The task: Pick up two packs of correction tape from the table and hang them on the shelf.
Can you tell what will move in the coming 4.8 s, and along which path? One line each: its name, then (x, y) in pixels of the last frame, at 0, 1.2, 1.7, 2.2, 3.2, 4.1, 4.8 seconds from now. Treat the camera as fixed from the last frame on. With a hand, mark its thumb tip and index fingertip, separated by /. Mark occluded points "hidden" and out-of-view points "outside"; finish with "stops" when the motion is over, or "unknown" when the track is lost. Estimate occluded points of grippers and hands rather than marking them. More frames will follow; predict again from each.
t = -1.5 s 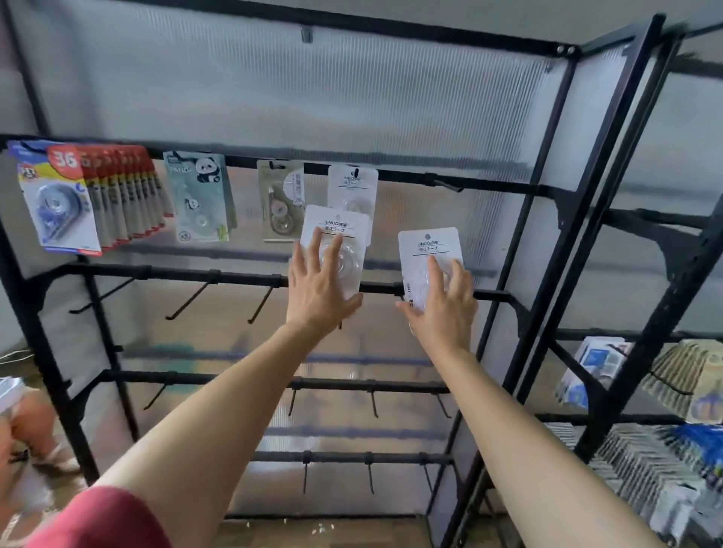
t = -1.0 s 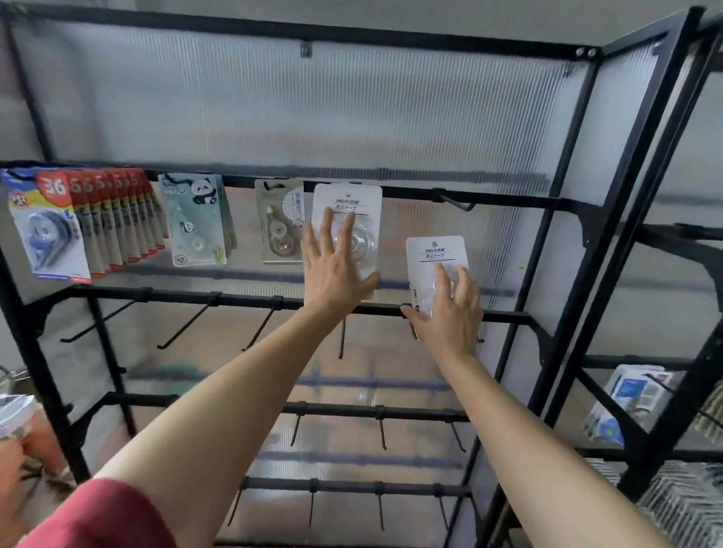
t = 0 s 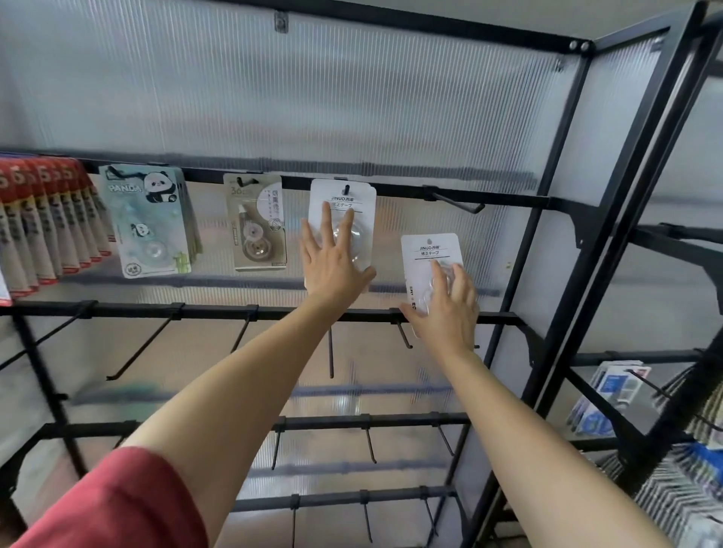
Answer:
white correction tape pack: (433, 276) (372, 238) (343, 228) (340, 230) (329, 231) hidden hidden
left hand: (371, 265)/(347, 206) (306, 276)/(295, 221) (293, 274)/(280, 224) (298, 266)/(282, 217) (287, 326)/(275, 271) outside unknown
right hand: (401, 302)/(438, 262) (340, 272)/(379, 232) (318, 258)/(357, 210) (313, 262)/(350, 213) (331, 354)/(356, 303) outside unknown

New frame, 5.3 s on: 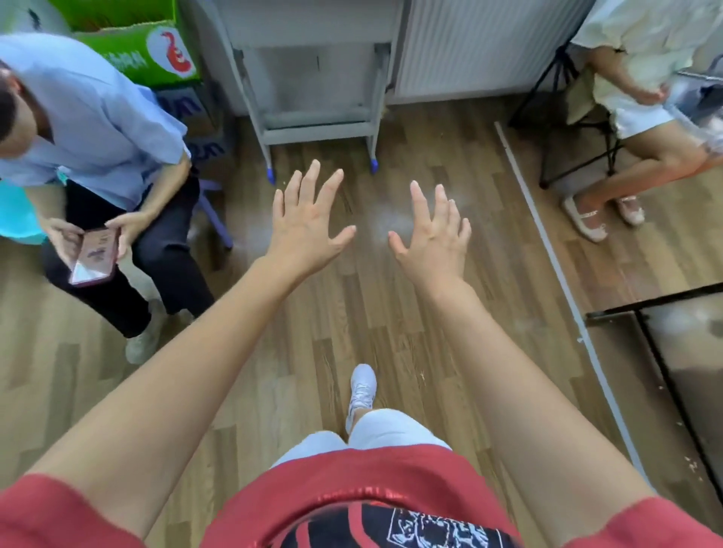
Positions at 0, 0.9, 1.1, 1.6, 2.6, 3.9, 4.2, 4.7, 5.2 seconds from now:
white correction tape pack: hidden outside outside outside outside (323, 22) (385, 103) (539, 301) outside
white correction tape pack: hidden outside outside outside outside (389, 58) (442, 157) (579, 404) outside
left hand: (351, 221)/(335, 163) outside outside outside outside (344, 38)/outside (397, 127)/(412, 85) (539, 339)/(587, 300) outside
right hand: (392, 228)/(418, 180) outside outside outside outside (365, 63)/(404, 39) (414, 155)/(463, 142) (544, 383)/(618, 409) outside

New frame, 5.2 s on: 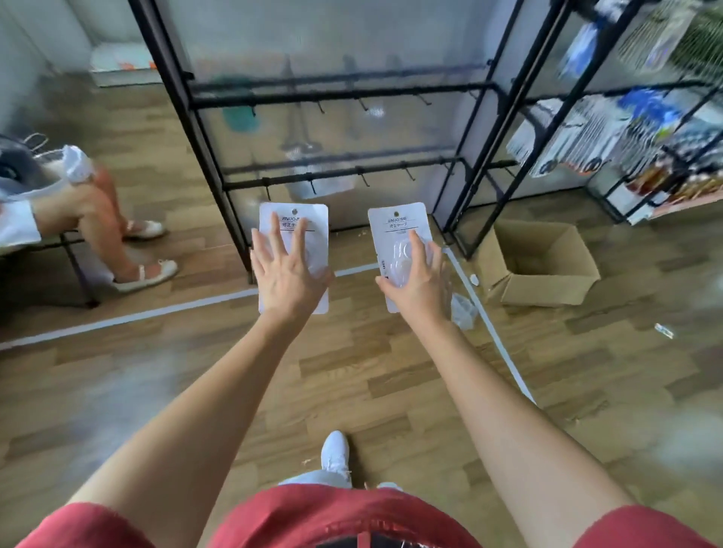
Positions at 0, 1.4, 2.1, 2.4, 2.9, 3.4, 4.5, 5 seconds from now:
white correction tape pack: (294, 256) outside outside outside outside outside outside hidden
white correction tape pack: (403, 254) outside outside outside outside outside outside outside
left hand: (325, 267)/(299, 215) outside outside outside outside outside outside outside
right hand: (379, 274)/(412, 230) outside outside outside outside outside outside outside

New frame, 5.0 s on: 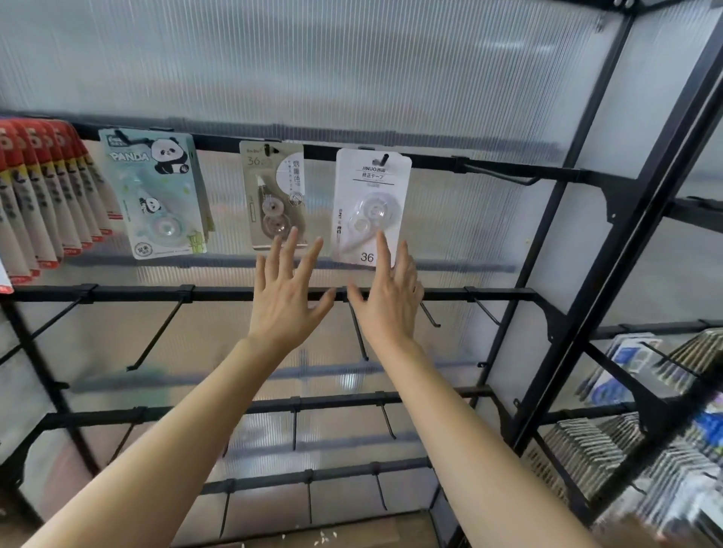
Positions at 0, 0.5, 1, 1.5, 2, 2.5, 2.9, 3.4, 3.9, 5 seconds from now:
left hand: (336, 285)/(317, 234) (349, 432)/(330, 373) outside outside unknown
right hand: (347, 280)/(381, 232) (385, 448)/(407, 395) outside outside unknown

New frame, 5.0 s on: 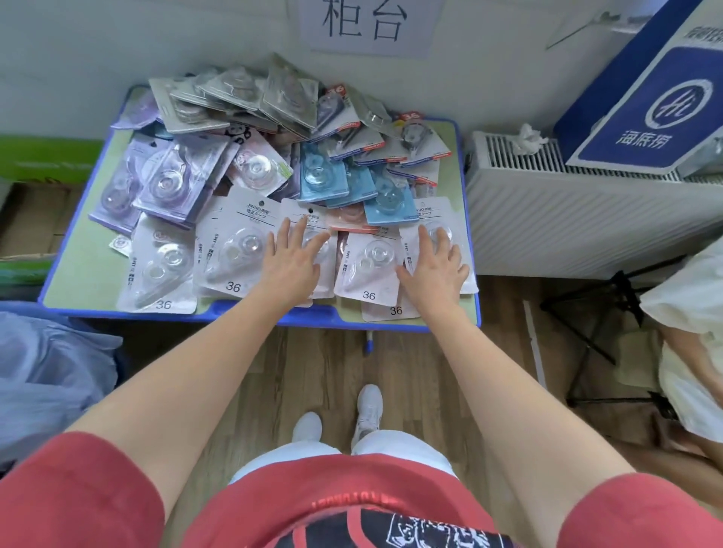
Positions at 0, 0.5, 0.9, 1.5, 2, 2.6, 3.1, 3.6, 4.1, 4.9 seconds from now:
white correction tape pack: (308, 246) (290, 252) (292, 251) (277, 285) (272, 416) outside outside outside hidden hidden
white correction tape pack: (436, 243) (436, 243) (434, 247) (422, 300) (421, 434) outside outside hidden hidden hidden
left hand: (313, 258)/(323, 225) (324, 277)/(315, 226) (324, 277)/(315, 225) (309, 314)/(305, 261) (310, 440)/(307, 383) outside outside outside unknown
right hand: (400, 261)/(426, 224) (405, 267)/(431, 226) (405, 274)/(434, 232) (393, 333)/(429, 293) (392, 465)/(440, 419) outside outside unknown

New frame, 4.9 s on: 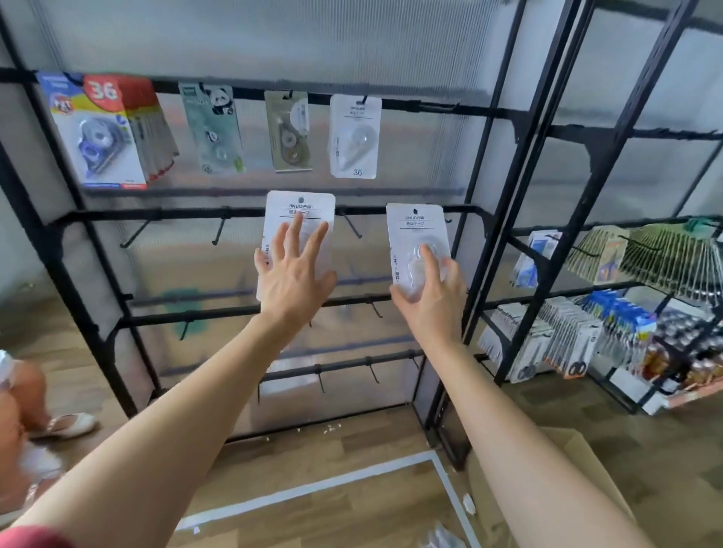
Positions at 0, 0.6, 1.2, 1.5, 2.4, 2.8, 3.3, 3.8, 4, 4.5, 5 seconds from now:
white correction tape pack: (297, 245) (364, 154) (361, 137) (355, 137) (343, 136) (343, 136) (343, 136) (343, 136) (343, 136) hidden hidden
white correction tape pack: (419, 251) (440, 186) (423, 173) (423, 169) (381, 128) (373, 132) (364, 134) (365, 135) (365, 135) hidden hidden
left hand: (331, 269)/(321, 219) (388, 175)/(382, 133) (384, 156)/(380, 118) (378, 158)/(374, 121) (326, 179)/(314, 143) (325, 177)/(311, 142) (322, 181)/(310, 144) (328, 221)/(317, 187) (337, 246)/(326, 211) (360, 339)/(343, 304) outside/(265, 513)
right hand: (391, 286)/(422, 248) (420, 217)/(439, 187) (402, 205)/(421, 175) (404, 200)/(424, 171) (367, 161)/(382, 135) (357, 171)/(375, 138) (338, 177)/(364, 127) (358, 224)/(377, 188) (368, 251)/(382, 217) (406, 341)/(410, 303) (374, 499)/(356, 443)

